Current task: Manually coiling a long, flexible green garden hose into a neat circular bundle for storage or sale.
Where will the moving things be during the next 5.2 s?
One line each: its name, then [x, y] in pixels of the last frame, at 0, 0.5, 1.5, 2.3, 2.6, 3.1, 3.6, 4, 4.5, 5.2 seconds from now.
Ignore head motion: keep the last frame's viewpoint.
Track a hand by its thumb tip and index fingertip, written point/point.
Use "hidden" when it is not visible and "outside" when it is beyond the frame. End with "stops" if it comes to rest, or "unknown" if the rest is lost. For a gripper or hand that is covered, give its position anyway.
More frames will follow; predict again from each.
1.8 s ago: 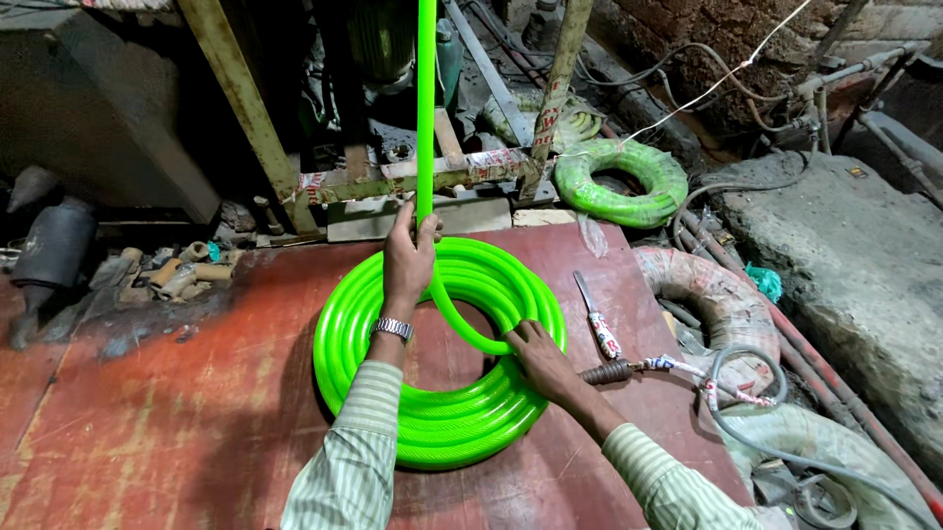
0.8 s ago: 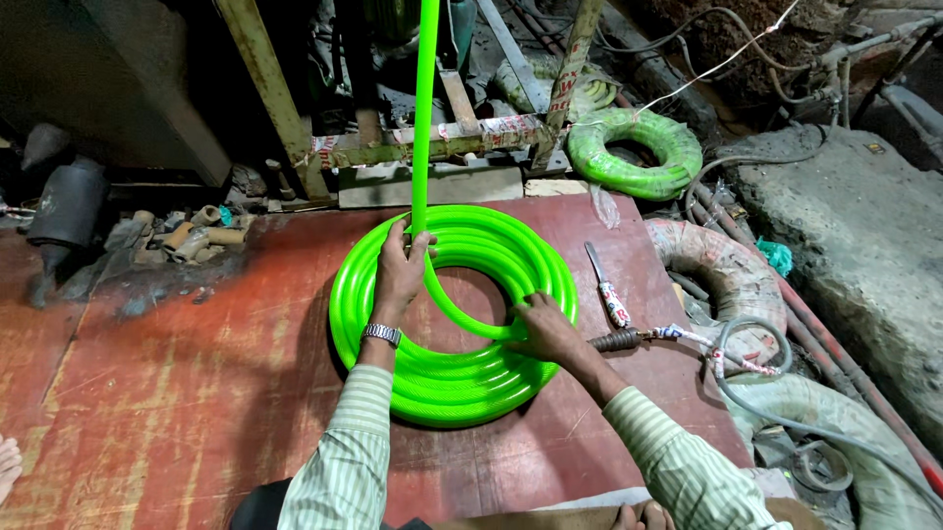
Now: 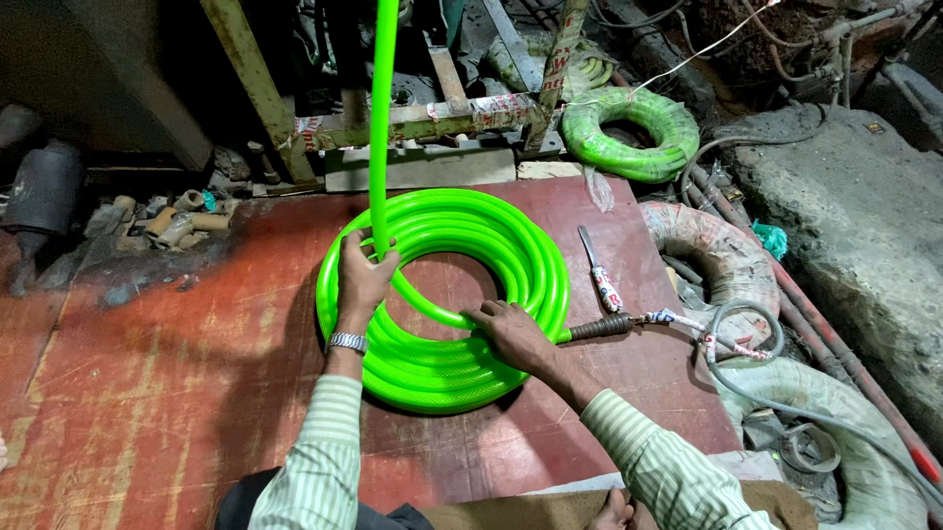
bright green garden hose: [445, 234] [445, 235] [443, 235] [449, 235] [447, 234] [443, 233] [440, 234] [440, 232] [441, 223] [425, 223]
left hand: [394, 256]/[372, 229] [359, 222]/[341, 200] [333, 239]/[315, 220] [357, 265]/[338, 240] [353, 275]/[338, 250] [350, 261]/[333, 246] [356, 269]/[344, 242] [356, 276]/[347, 242] [359, 274]/[359, 243] [338, 288]/[368, 244]
right hand: [472, 336]/[465, 316] [477, 338]/[470, 320] [485, 337]/[461, 331] [500, 363]/[491, 356] [484, 372]/[484, 355] [432, 377]/[426, 361] [417, 376]/[418, 356] [386, 365]/[380, 346] [389, 233]/[398, 244] [543, 46]/[556, 47]

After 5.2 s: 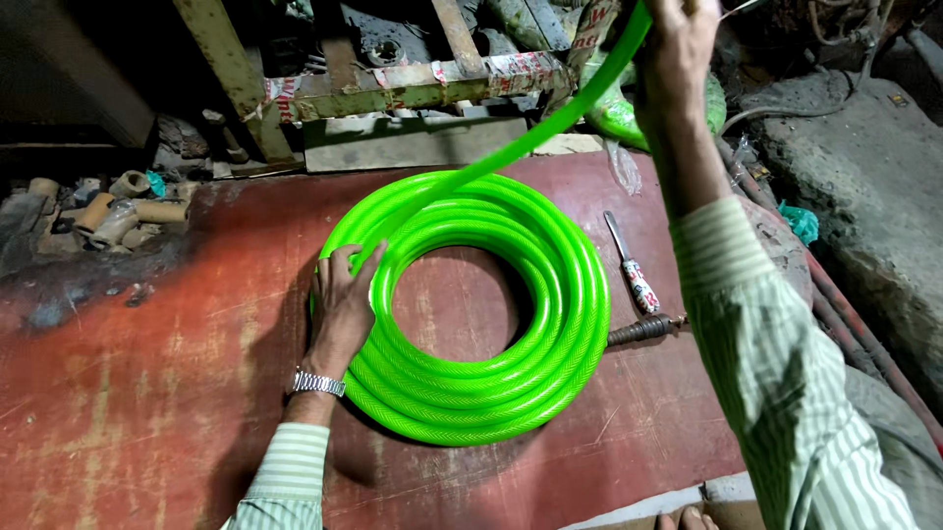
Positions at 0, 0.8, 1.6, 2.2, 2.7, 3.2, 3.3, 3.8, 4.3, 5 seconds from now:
left hand: [344, 299]/[382, 247] [356, 294]/[369, 255] [358, 288]/[367, 257] [368, 324]/[366, 285] [376, 328]/[364, 285] [367, 292]/[373, 262] [366, 293]/[372, 259] [364, 295]/[374, 260] [373, 270]/[389, 244] [419, 169]/[417, 165]
right hand: outside [578, 97]/[583, 97] [559, 158]/[572, 146] [555, 194]/[563, 179] [558, 220]/[567, 210] [545, 242]/[556, 229] [546, 246]/[557, 233] [549, 258]/[563, 244] [552, 277]/[560, 249] [553, 285]/[549, 268]

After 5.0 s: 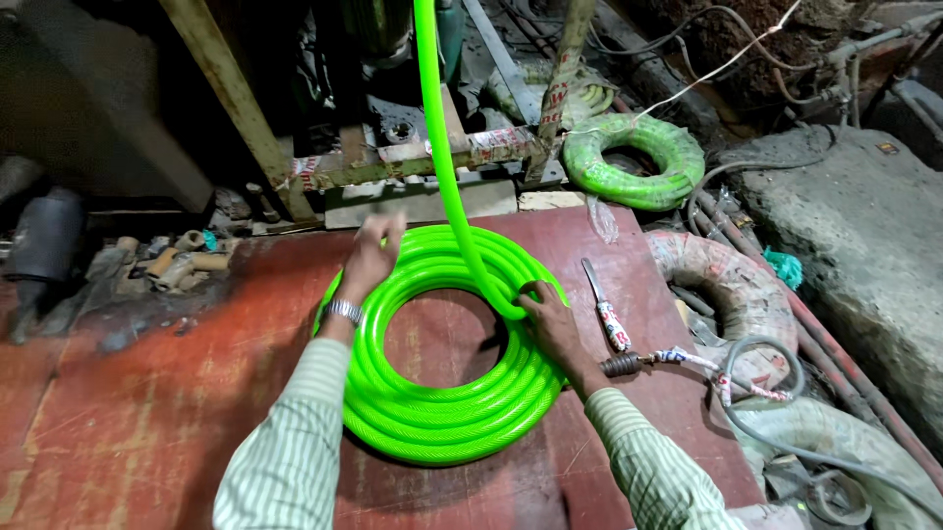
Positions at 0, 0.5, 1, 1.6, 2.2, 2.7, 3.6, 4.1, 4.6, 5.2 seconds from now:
left hand: [400, 222]/[403, 220] [447, 131]/[449, 154] [418, 186]/[419, 198] [413, 226]/[413, 233] [372, 258]/[373, 257] [389, 281]/[399, 287] [400, 322]/[400, 336] [380, 332]/[363, 313] [367, 300]/[347, 285] [373, 295]/[366, 268]
right hand: [523, 322]/[517, 306] [533, 317]/[519, 312] [533, 319]/[520, 315] [476, 381]/[466, 349] [482, 370]/[456, 362] [504, 387]/[477, 373] [433, 415]/[433, 395] [422, 413]/[427, 400] [396, 408]/[396, 388] [397, 406]/[390, 386]

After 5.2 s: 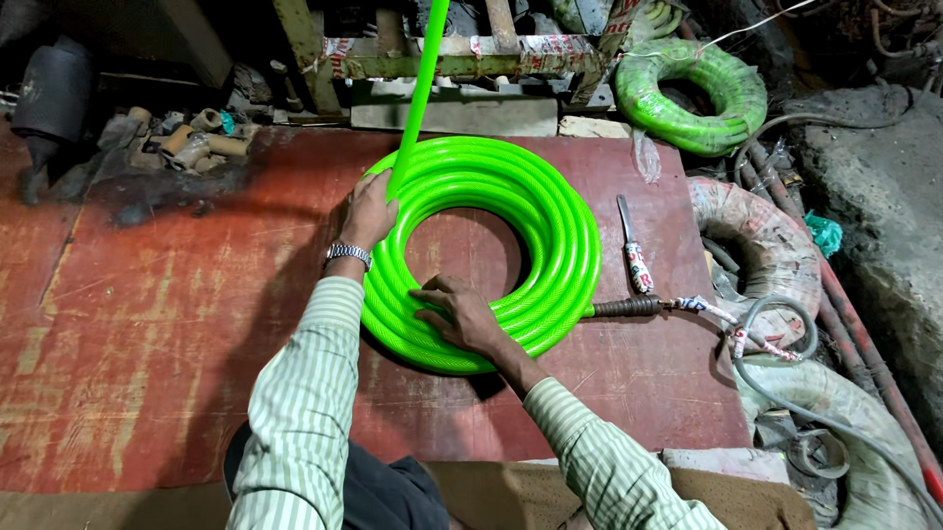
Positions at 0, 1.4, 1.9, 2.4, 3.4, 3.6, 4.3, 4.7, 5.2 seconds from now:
left hand: [395, 202]/[390, 172] [401, 214]/[400, 180] [389, 217]/[408, 196] [389, 219]/[410, 204] [391, 215]/[407, 200] [391, 214]/[407, 200] [376, 201]/[388, 186] [400, 242]/[407, 205] [385, 235]/[396, 205]
right hand: [416, 313]/[410, 294] outside [581, 9]/outside [573, 59]/[588, 61] [566, 139]/[579, 124] [566, 149]/[579, 133] [545, 188]/[565, 170] [544, 211]/[563, 191] [541, 235]/[562, 215]

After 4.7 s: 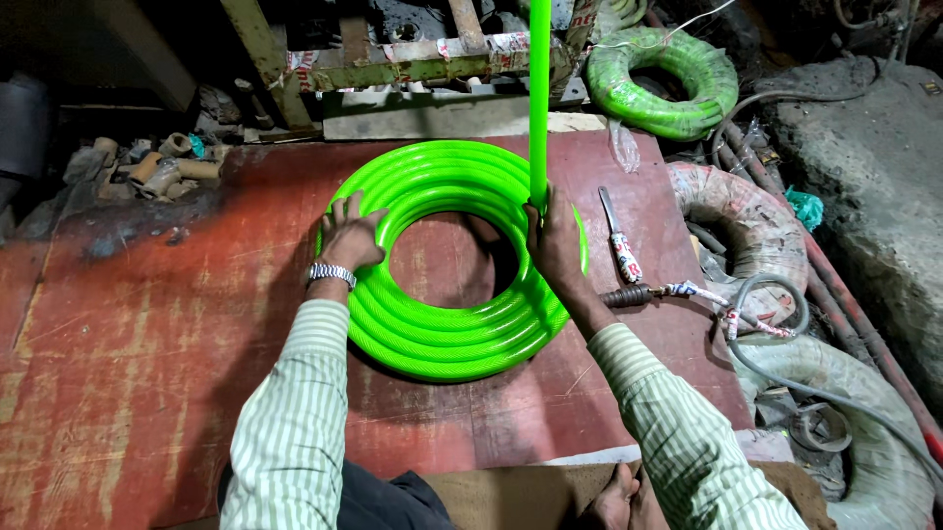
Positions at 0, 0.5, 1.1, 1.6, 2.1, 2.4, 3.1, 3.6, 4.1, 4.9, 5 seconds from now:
left hand: [384, 250]/[388, 212] [368, 244]/[377, 212] [383, 267]/[376, 228] [388, 272]/[376, 230] [405, 119]/[403, 121] [399, 71]/[390, 69] [369, 141]/[360, 122] [391, 176]/[383, 157] [393, 206]/[383, 186] [385, 239]/[375, 225] [386, 241]/[376, 228]
right hand: [526, 206]/[544, 183] [526, 230]/[545, 208] [521, 243]/[528, 221] [520, 252]/[519, 229] [516, 257]/[511, 236] [514, 261]/[506, 238] [502, 271]/[505, 251] [469, 302]/[469, 283] [473, 310]/[470, 294] [473, 311]/[472, 303] [467, 309]/[468, 303]

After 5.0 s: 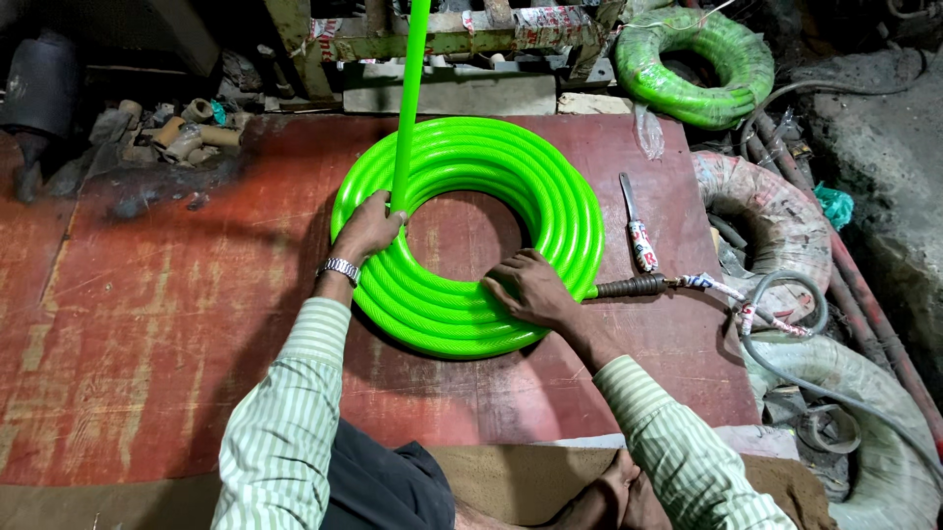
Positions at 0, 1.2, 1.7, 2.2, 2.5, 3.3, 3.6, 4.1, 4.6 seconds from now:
left hand: [404, 215]/[393, 202] [402, 193]/[400, 159] [409, 201]/[424, 170] [395, 207]/[414, 172] [399, 204]/[410, 169] [402, 213]/[417, 188] [400, 212]/[413, 192] [401, 213]/[413, 192] [400, 229]/[409, 194]
right hand: [482, 286]/[483, 280] [422, 282]/[421, 267] [447, 141]/[462, 140] unknown

